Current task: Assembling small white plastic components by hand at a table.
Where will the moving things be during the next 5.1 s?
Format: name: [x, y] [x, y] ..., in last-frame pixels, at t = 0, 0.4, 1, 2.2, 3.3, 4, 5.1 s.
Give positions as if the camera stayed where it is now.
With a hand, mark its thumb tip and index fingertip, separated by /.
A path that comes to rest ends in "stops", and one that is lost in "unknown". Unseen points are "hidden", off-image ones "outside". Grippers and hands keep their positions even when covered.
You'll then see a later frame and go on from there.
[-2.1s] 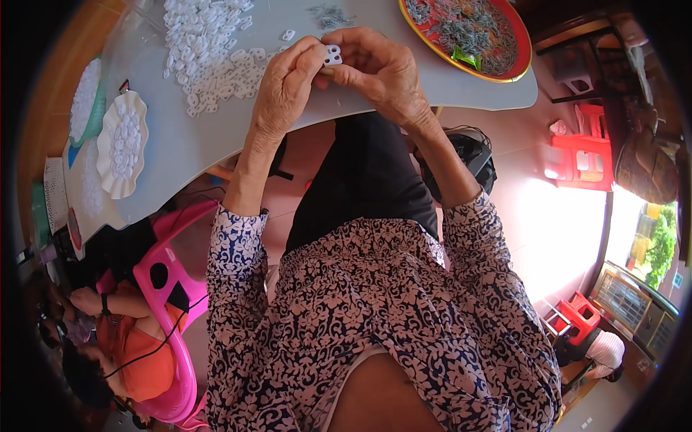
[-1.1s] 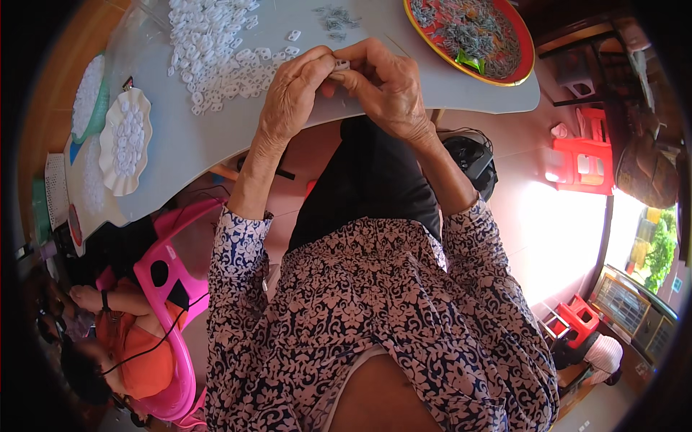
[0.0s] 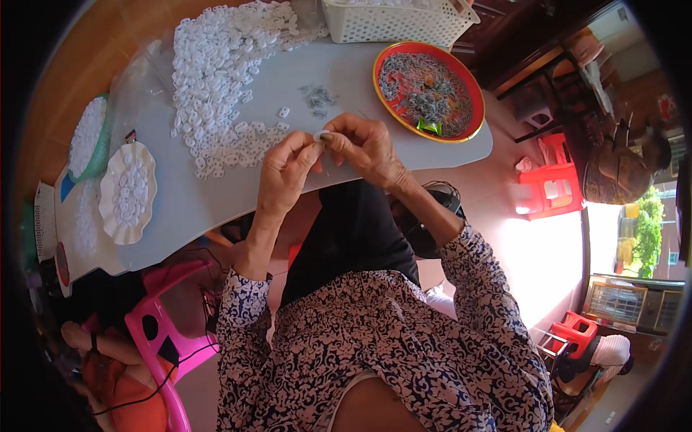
small white plastic piece with holes: [283, 111] [283, 111] [282, 115] hidden [299, 142] [301, 143] [309, 141]
left hand: [317, 144]/[319, 152] [322, 142]/[324, 153] [318, 144]/[322, 154] [298, 122]/[300, 124] [299, 139]/[303, 141] [301, 144]/[305, 145] [306, 140]/[309, 141]
right hand: [325, 139]/[324, 140] outside [291, 107]/[288, 103] [309, 113]/[302, 109] [338, 93]/[335, 94] [336, 109]/[334, 104] [323, 130]/[319, 130]

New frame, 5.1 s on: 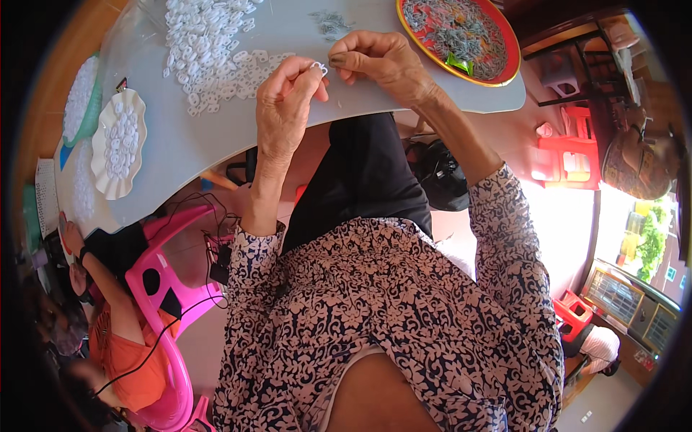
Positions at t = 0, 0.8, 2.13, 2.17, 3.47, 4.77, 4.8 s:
small white plastic piece with holes: [320, 68] [328, 68] [331, 66] [330, 65] [338, 63] [333, 59] [331, 59]
small white plastic cap piece: hidden hidden hidden hidden [260, 41] [336, 47] [334, 47]
left hand: [317, 70]/[321, 71] [328, 70]/[330, 74] [334, 69]/[333, 77] [334, 69]/[334, 77] [255, 46]/[257, 44] [328, 45]/[328, 60] [327, 45]/[327, 60]
right hand: [337, 60]/[332, 61] [339, 59]/[333, 47] [333, 59]/[335, 69] [334, 59]/[336, 69] [346, 58]/[336, 56] [342, 57]/[336, 37] [340, 58]/[335, 37]

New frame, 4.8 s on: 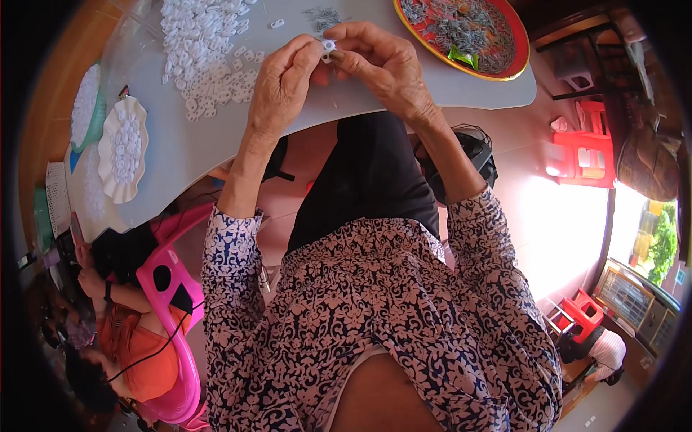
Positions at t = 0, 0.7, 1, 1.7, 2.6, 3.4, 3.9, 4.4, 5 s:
small white plastic cap piece: [329, 45] [330, 55] [331, 58] [333, 65] [331, 58] hidden hidden hidden hidden
small white plastic piece with holes: [277, 23] [277, 23] [277, 23] [277, 23] [277, 23] [277, 23] [285, 27] [292, 35] [303, 48]
left hand: [321, 44]/[323, 59] [317, 49]/[318, 66] [321, 58]/[321, 67] [323, 72]/[326, 68] [328, 66]/[327, 72] [309, 69]/[319, 89] [322, 71]/[327, 88] [282, 52]/[296, 57] [306, 50]/[316, 49]
right hand: [335, 57]/[329, 35] [326, 73]/[324, 51] [325, 73]/[330, 57] [326, 77]/[338, 68] [336, 63]/[334, 61] [291, 1]/outside [295, 21]/[294, 16] [303, 33]/[310, 30] [315, 44]/[317, 47]

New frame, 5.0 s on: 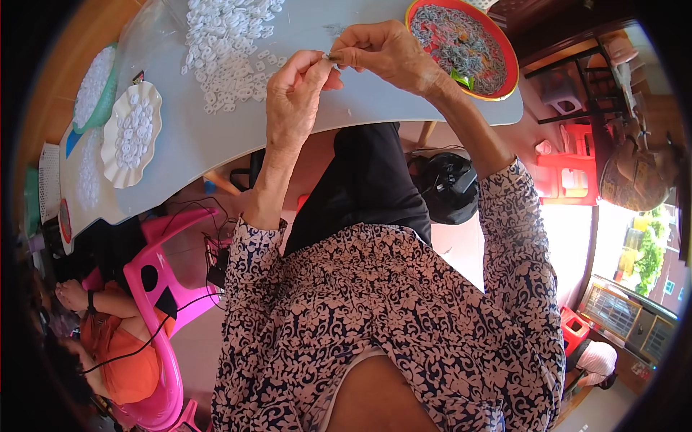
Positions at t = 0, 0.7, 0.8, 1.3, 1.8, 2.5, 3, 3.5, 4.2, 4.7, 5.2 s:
small white plastic piece with holes: [328, 57] [335, 78] [335, 77] [338, 81] [330, 77] [347, 76] stops
left hand: [328, 60]/[336, 60] [330, 78]/[333, 86] [331, 78]/[334, 87] [334, 84]/[337, 94] [328, 79]/[331, 86] [344, 78]/[344, 84] [347, 80]/[348, 86] [347, 83]/[344, 94] [347, 80]/[347, 88] [349, 83]/[348, 93] [344, 80]/[345, 88]
right hand: [336, 56]/[336, 59] [367, 18]/[364, 17] [358, 16]/[355, 16] [344, 23]/[342, 23] [344, 48]/[342, 50] [358, 64]/[352, 53] [357, 70]/[354, 54] [354, 71]/[352, 73] [351, 70]/[350, 75] [353, 72]/[352, 79] [351, 68]/[348, 75]

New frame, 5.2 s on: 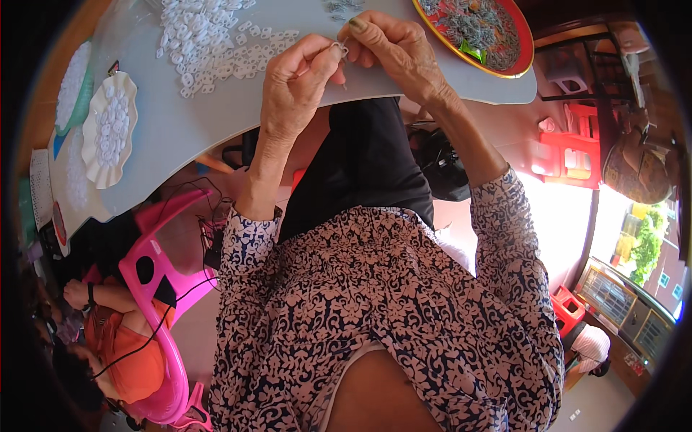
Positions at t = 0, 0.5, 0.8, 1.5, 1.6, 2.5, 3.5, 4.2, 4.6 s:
small white plastic cap piece: hidden hidden hidden hidden hidden hidden [326, 14] [338, 27] [339, 26]
left hand: [338, 49]/[339, 58] [342, 52]/[343, 59] [344, 53]/[343, 60] [345, 52]/[348, 56] [342, 51]/[345, 56] [225, 17]/[227, 11] [321, 16]/[326, 15] [327, 25]/[335, 17] [327, 26]/[336, 19]
right hand: [346, 35]/[343, 43] [346, 36]/[344, 46] [348, 36]/[345, 47] [349, 38]/[349, 45] [345, 42]/[346, 47] [349, 45]/[348, 46] [348, 44]/[343, 32] [350, 46]/[352, 27] [350, 46]/[352, 26]

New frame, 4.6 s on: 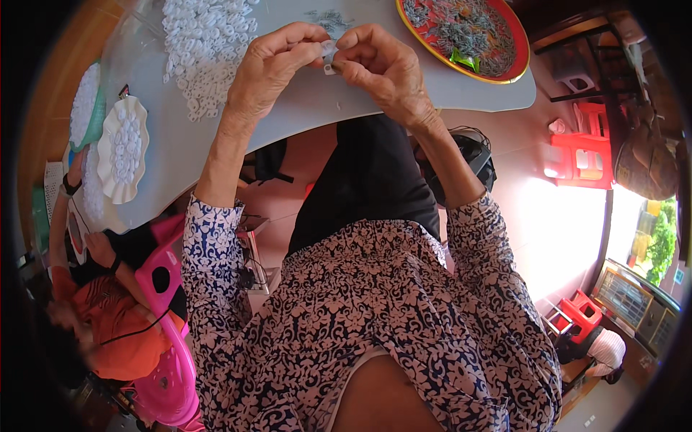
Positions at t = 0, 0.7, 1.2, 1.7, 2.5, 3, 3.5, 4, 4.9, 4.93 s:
left hand: [317, 48]/[327, 40] [325, 49]/[328, 52] [323, 48]/[318, 63] [324, 46]/[319, 58] [329, 46]/[321, 59] [330, 45]/[322, 59] [325, 46]/[331, 57] [320, 44]/[326, 59] [328, 52]/[330, 64] [327, 52]/[329, 64]

